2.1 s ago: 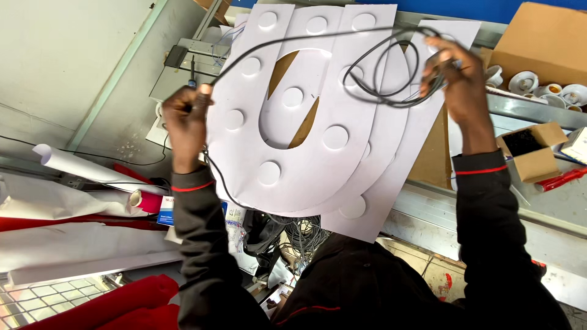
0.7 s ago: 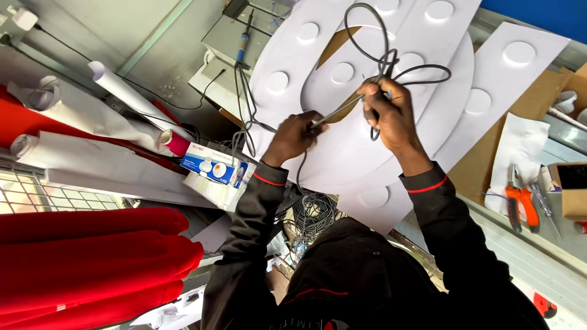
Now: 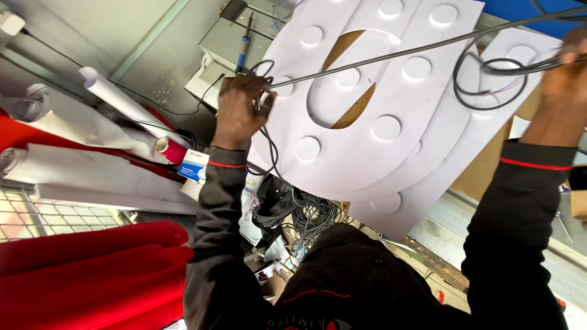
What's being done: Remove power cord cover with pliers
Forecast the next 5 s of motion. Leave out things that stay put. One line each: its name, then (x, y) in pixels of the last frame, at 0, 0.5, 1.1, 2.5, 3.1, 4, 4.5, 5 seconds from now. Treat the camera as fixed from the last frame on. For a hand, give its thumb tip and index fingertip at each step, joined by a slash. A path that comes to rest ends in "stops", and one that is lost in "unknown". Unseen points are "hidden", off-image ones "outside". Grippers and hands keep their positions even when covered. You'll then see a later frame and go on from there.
black power cord: (431, 50) (453, 113) (399, 103) (481, 47) (474, 43) (450, 64) (417, 90) (392, 80)
left hand: (270, 99)/(270, 89) (288, 103)/(277, 112) (343, 99)/(347, 82) (387, 59)/(390, 35) (364, 43)/(367, 39) (292, 95)/(286, 78) (361, 81)/(381, 50) (243, 98)/(241, 81)

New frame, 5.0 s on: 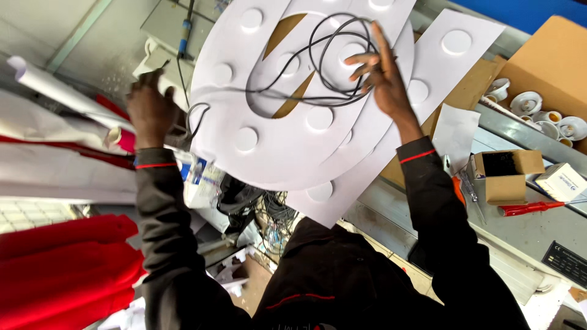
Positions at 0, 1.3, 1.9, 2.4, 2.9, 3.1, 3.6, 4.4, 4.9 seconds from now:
black power cord: (316, 69) (278, 58) (299, 67) (311, 62) (300, 62) (295, 60) (295, 56) (296, 59) (294, 61)
orange-handled pliers: (455, 183) (455, 183) (455, 183) (455, 183) hidden hidden hidden (397, 119) (354, 113)
left hand: (173, 88)/(170, 71) (340, 95)/(350, 82) (319, 82)/(322, 80) (327, 89)/(331, 84) (320, 83)/(319, 82) (316, 81)/(318, 83) (319, 84)/(327, 74) (329, 92)/(337, 91) (322, 92)/(334, 86)
right hand: (371, 55)/(377, 24) (387, 15)/(370, 4) (431, 131)/(442, 117) (440, 159)/(453, 142) (435, 169)/(449, 155) (442, 168)/(450, 157) (442, 161)/(441, 149) (386, 123)/(394, 110) (355, 119)/(354, 105)

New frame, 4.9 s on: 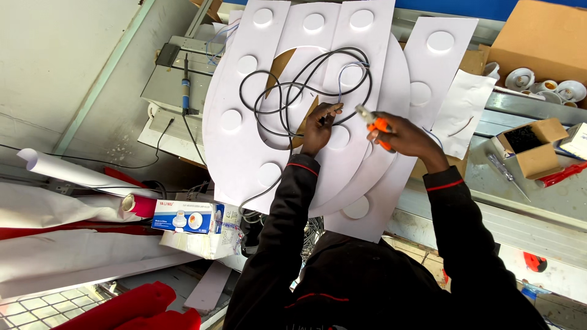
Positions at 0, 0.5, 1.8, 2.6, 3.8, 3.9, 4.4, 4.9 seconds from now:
black power cord: (301, 92) (299, 90) (299, 88) (309, 76) (305, 115) stops
orange-handled pliers: (377, 125) (372, 130) (361, 130) (312, 111) (403, 124) (403, 122) (369, 136) (366, 136)
left hand: (333, 113)/(344, 106) (334, 118)/(350, 114) (345, 104)/(351, 105) (266, 62)/(265, 53) (342, 114)/(346, 107) (338, 113)/(341, 109) (306, 107)/(306, 107) (312, 114)/(307, 107)
right hand: (375, 130)/(369, 118) (372, 136)/(366, 126) (351, 143)/(353, 138) (324, 124)/(319, 108) (390, 138)/(388, 121) (387, 135)/(387, 116) (364, 144)/(366, 130) (367, 147)/(368, 139)

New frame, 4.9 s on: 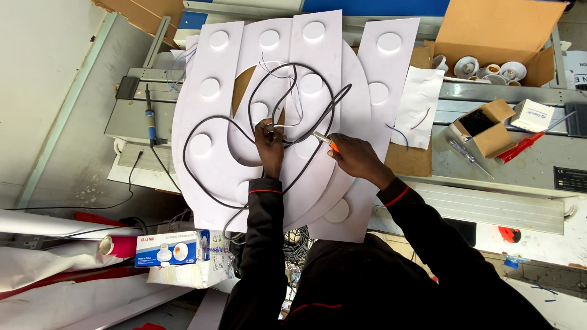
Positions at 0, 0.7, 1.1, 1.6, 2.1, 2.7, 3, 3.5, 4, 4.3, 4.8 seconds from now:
orange-handled pliers: (330, 143) (328, 147) (328, 147) (327, 146) (333, 137) (355, 124) (331, 129) (401, 72) (425, 72) (375, 76) (370, 120)
left hand: (277, 128)/(271, 122) (275, 125)/(279, 128) (276, 123)/(281, 127) (276, 121)/(282, 131) (276, 123)/(286, 136) (276, 117)/(269, 112) (313, 114)/(304, 110) (305, 133)/(301, 130) (220, 115)/(215, 107) (305, 103)/(302, 81) (303, 91)/(308, 89)
right hand: (333, 153)/(333, 145) (329, 154)/(331, 148) (329, 154)/(330, 145) (328, 154)/(329, 145) (325, 146)/(328, 140) (342, 131)/(341, 128) (322, 133)/(318, 123) (386, 70)/(387, 61) (418, 64)/(423, 56) (365, 81)/(362, 67) (363, 126)/(349, 116)

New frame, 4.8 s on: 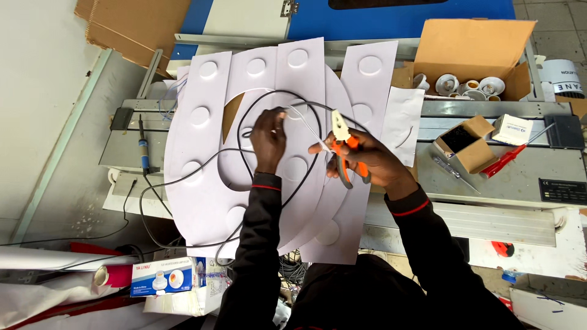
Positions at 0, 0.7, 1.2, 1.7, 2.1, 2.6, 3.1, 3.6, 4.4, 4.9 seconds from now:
black power cord: (261, 151) (252, 154) (251, 152) (252, 151) (250, 157) (251, 159) (257, 156) (261, 154) (260, 157) (261, 160)
orange-handled pliers: (346, 144) (379, 96) (375, 96) (325, 118) (308, 129) (312, 130) (314, 138) (313, 144) (334, 131) (343, 142)
left hand: (286, 115)/(290, 114) (253, 133)/(259, 148) (242, 125)/(249, 132) (249, 115)/(257, 128) (277, 125)/(284, 138) (295, 127)/(298, 145) (304, 137)/(303, 141) (300, 140)/(300, 145) (287, 140)/(285, 139) (293, 145)/(292, 145)
right hand: (339, 150)/(326, 141) (376, 78)/(373, 81) (365, 98)/(362, 90) (319, 126)/(314, 111) (308, 139)/(303, 127) (307, 139)/(303, 127) (305, 143)/(311, 139) (313, 154)/(309, 137) (322, 124)/(325, 124) (336, 133)/(341, 131)

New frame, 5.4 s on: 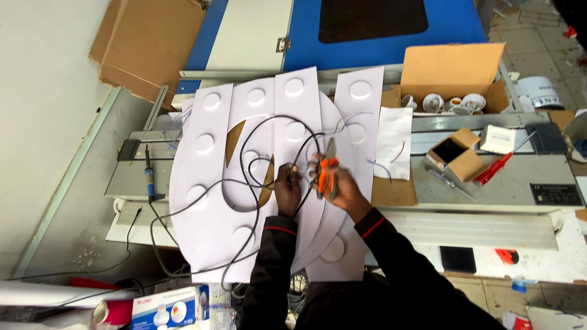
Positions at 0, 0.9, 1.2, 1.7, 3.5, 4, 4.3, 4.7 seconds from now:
black power cord: (266, 182) (261, 178) (260, 181) (251, 181) (247, 184) (249, 181) (243, 184) (234, 186)
orange-handled pliers: (327, 168) (317, 169) (305, 173) (304, 174) (494, 76) (368, 154) (300, 157) (289, 165)
left hand: (294, 166)/(296, 169) (290, 169)/(294, 169) (289, 169)/(294, 170) (293, 171)/(300, 177) (290, 169)/(293, 175) (275, 168)/(275, 162) (257, 171)/(263, 166) (252, 169)/(257, 167)
right hand: (327, 165)/(316, 155) (317, 175)/(314, 161) (311, 180)/(305, 170) (309, 183)/(302, 170) (498, 61)/(498, 48) (360, 157)/(356, 148) (306, 167)/(295, 145) (300, 172)/(283, 153)

